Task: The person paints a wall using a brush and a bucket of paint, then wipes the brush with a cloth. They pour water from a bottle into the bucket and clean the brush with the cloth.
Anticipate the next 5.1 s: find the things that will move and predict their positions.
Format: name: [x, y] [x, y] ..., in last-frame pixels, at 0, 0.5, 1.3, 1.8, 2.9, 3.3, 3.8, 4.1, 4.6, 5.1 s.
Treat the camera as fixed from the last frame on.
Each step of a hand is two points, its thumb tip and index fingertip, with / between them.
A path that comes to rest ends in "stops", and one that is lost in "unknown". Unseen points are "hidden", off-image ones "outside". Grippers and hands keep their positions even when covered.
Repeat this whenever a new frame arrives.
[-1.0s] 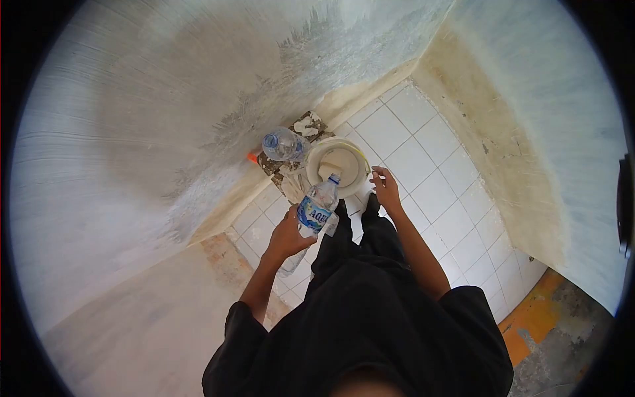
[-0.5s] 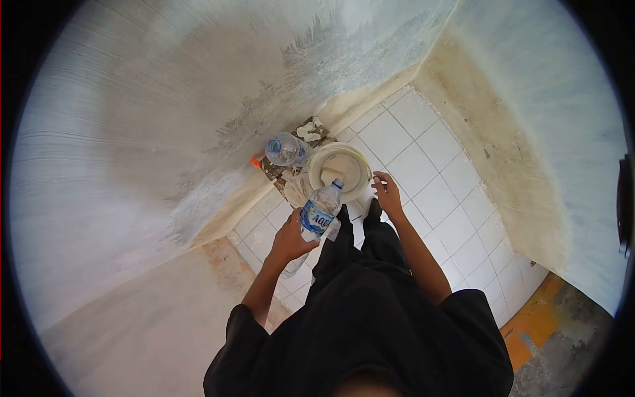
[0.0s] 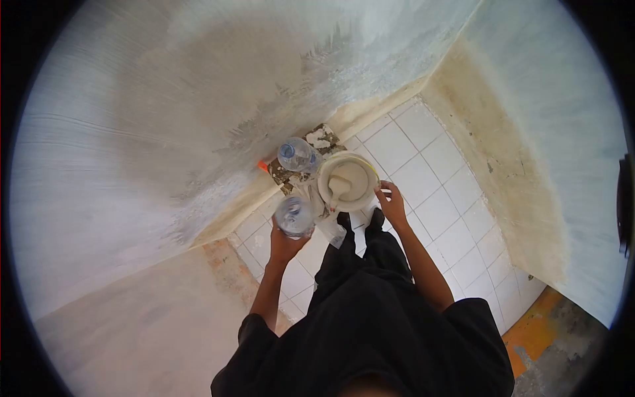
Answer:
clear plastic water bottle with blue Aqua label: [295, 216] [256, 172] [264, 165] stops
paint-covered brush: [338, 189] [338, 189] [338, 189] [338, 189] [359, 182] [344, 188] [360, 183] [350, 191] [349, 172] [345, 186]
left hand: [312, 230]/[290, 206] [277, 171]/[255, 165] [287, 175]/[262, 170] [339, 217]/[326, 201] [363, 187]/[363, 181] [344, 192]/[345, 188] [360, 185]/[362, 181] [349, 194]/[350, 192] [348, 175]/[349, 170] [345, 190]/[346, 185]

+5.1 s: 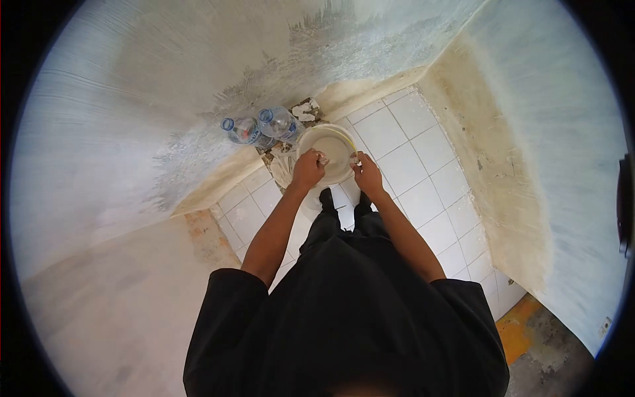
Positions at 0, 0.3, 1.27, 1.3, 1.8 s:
paint-covered brush: [324, 160] [319, 146] [323, 143] [326, 142] [322, 157]
left hand: [322, 161]/[324, 157] [317, 148]/[317, 143] [321, 145]/[322, 141] [323, 145]/[324, 140] [320, 159]/[321, 154]

